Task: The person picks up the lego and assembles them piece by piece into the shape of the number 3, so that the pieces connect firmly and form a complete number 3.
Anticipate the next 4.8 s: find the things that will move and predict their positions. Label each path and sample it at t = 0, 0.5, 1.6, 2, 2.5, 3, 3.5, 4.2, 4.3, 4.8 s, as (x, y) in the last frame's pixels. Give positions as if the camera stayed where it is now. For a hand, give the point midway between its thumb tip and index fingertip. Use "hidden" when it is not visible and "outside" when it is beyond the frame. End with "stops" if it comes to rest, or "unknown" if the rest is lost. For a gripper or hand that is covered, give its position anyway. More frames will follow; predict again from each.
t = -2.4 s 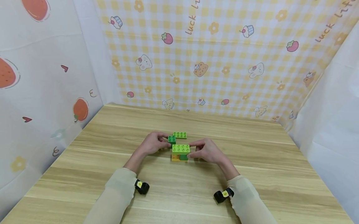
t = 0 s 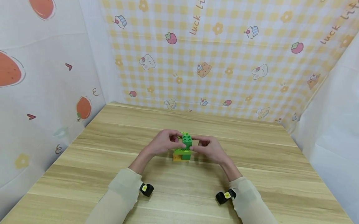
left hand: (183, 144) (183, 145) (182, 148) (182, 149) (182, 149) (183, 149) (183, 149) (176, 138) (174, 136) (174, 134)

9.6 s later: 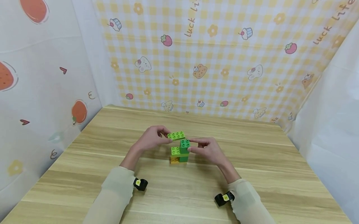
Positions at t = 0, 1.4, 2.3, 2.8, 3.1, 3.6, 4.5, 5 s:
lime green flat lego plate: (176, 136) (180, 138) (181, 141) stops
left hand: (169, 139) (173, 142) (172, 144) (172, 145) (172, 145) (173, 144) (173, 145) (174, 153)

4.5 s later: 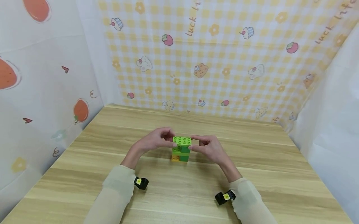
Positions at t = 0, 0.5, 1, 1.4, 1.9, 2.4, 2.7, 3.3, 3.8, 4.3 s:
dark green square lego brick: (186, 149) (186, 149) (186, 149) (185, 146) (185, 138) (185, 134) stops
lime green flat lego plate: (182, 141) (182, 141) (182, 141) (182, 138) (182, 130) (182, 127) (182, 128) (182, 129) stops
yellow and green lego assembly: (180, 156) (180, 156) (180, 156) (181, 155) (181, 151) stops
left hand: (173, 144) (174, 152) (174, 151) (174, 150) (174, 143) stops

